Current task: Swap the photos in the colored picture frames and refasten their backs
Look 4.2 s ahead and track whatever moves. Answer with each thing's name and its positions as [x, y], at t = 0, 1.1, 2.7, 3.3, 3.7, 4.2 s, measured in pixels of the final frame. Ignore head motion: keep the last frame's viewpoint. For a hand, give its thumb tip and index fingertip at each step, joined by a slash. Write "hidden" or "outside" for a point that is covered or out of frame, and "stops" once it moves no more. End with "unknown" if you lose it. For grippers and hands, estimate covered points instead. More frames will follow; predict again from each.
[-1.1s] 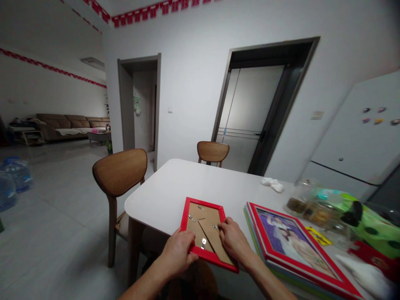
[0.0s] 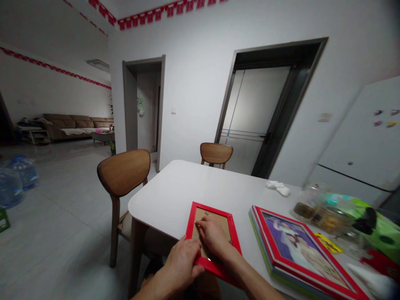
red picture frame: [214, 238] [211, 244] [323, 249] [247, 207] [222, 190] [222, 191]
brown backing board: [214, 233] [209, 243] hidden hidden hidden hidden
photo of couple in red dress and dark suit: hidden hidden [324, 246] [247, 205] [222, 188] [222, 189]
red picture frame with purple photo: [300, 248] [300, 248] [334, 281] [249, 224] [223, 201] [231, 196]
light blue picture frame: [284, 279] hidden [331, 291] [244, 231] [221, 209] [222, 209]
green picture frame: [280, 283] [280, 283] outside [251, 234] [225, 209] [232, 212]
left hand: [203, 268]/[203, 256] [202, 274]/[204, 257] [290, 257]/[281, 235] [227, 223]/[226, 212] [205, 208]/[208, 197] unknown
right hand: [200, 224]/[198, 230] [208, 211]/[211, 214] [339, 252]/[331, 252] [260, 217]/[253, 217] [232, 199]/[230, 198] [245, 195]/[253, 182]

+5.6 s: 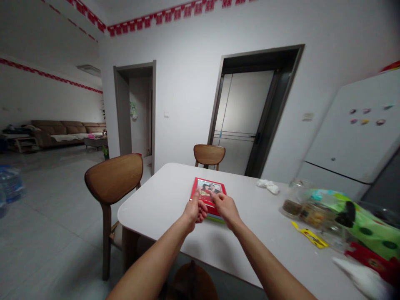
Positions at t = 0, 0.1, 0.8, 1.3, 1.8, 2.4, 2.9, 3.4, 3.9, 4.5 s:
red picture frame: [208, 194] [208, 194] [229, 234] [212, 254] [216, 258] stops
brown backing board: hidden hidden [228, 234] [212, 252] [215, 256] [211, 259] [212, 256] [212, 253] [213, 252] [214, 247]
left hand: [196, 188]/[205, 209] [195, 195]/[203, 212] [224, 265]/[225, 240] [237, 297]/[238, 281] outside/[238, 285] [195, 259]/[195, 237] [193, 255]/[195, 237] [192, 256]/[194, 236] [192, 256]/[195, 236] [199, 252]/[196, 236]

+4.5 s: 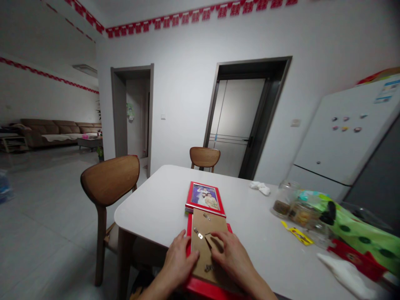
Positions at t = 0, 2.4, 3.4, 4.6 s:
red picture frame: [212, 254] [222, 257] [223, 261] [223, 261]
brown backing board: [210, 246] [166, 236] stops
photo of couple in red dress and dark suit: hidden [201, 251] [196, 254] [226, 235]
left hand: [195, 251]/[193, 236] [192, 256]/[195, 265] [190, 261]/[193, 271] [211, 273]/[220, 256]
right hand: [216, 249]/[210, 235] [247, 251]/[244, 247] [214, 254]/[209, 244] [233, 232]/[219, 223]

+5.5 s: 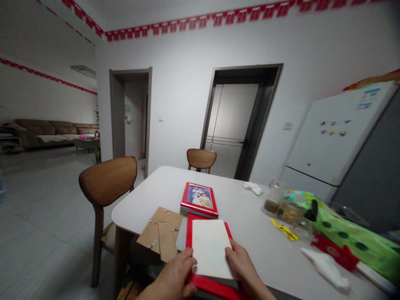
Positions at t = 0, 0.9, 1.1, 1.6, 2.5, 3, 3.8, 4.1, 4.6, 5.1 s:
red picture frame: [212, 253] [212, 253] [212, 253] [212, 253] [206, 251] [205, 251] [207, 253] [206, 252] [205, 255] [203, 256]
brown backing board: [162, 232] [164, 232] [167, 231] [207, 250] [206, 248] [205, 248] [206, 252] [206, 248] [202, 253] [201, 255]
left hand: [192, 293]/[199, 267] [144, 251]/[154, 233] [152, 241]/[158, 233] [194, 268]/[202, 257] [198, 289]/[199, 267] [199, 289]/[197, 257] [198, 290]/[197, 257] [197, 290]/[199, 260] [196, 295]/[197, 263] outside/[194, 261]
right hand: [226, 248]/[218, 238] [196, 250]/[194, 240] [167, 248]/[171, 233] [216, 274]/[214, 257] [208, 294]/[200, 269] [213, 297]/[201, 272] [215, 249]/[212, 245] [195, 241]/[189, 240] [198, 231]/[195, 226] [200, 223]/[203, 226]

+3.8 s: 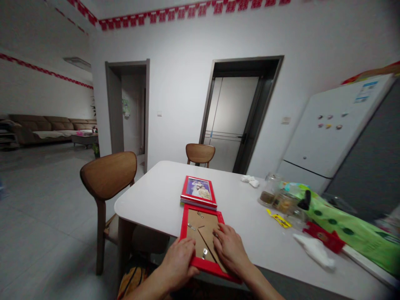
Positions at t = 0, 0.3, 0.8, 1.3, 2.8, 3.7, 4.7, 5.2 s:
red picture frame: [206, 238] [206, 237] [205, 240] [203, 241] [221, 226] [260, 231] [255, 231] [255, 231]
brown backing board: [206, 238] [206, 234] [202, 239] [201, 240] [220, 224] hidden hidden hidden
red picture frame with purple photo: [199, 190] [199, 190] [199, 190] [199, 190] [199, 190] [199, 190] [199, 192] [199, 199]
left hand: [198, 271]/[197, 242] [197, 271]/[198, 245] [196, 274]/[196, 248] [198, 282]/[194, 246] [222, 261]/[220, 246] [242, 248]/[241, 236] [192, 203]/[191, 208] [193, 201]/[192, 201]
right hand: [213, 235]/[211, 232] [194, 228]/[189, 228] [197, 220]/[195, 216] [199, 213]/[202, 216] [227, 227]/[218, 228] [271, 227]/[269, 227] [200, 203]/[198, 202] [200, 211]/[198, 205]

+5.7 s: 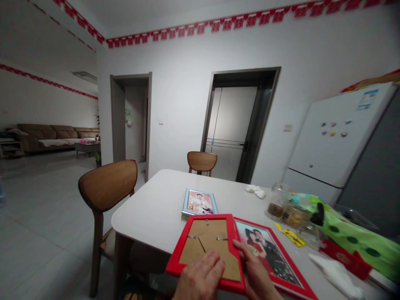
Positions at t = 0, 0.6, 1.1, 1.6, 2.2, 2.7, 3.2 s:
red picture frame with purple photo: [208, 249] [204, 258] stops
brown backing board: [208, 247] [203, 255] [205, 259] [202, 255] [201, 257] [202, 254] [203, 254]
left hand: [215, 281]/[227, 263] [223, 298]/[227, 285] [200, 285]/[199, 253] [183, 259]/[183, 239] [183, 257]/[184, 239] stops
right hand: [233, 239]/[216, 237] [224, 256]/[220, 246] [219, 251]/[215, 252] [191, 242]/[190, 244] [198, 231]/[199, 229] [206, 271]/[196, 258] [206, 282]/[196, 271]

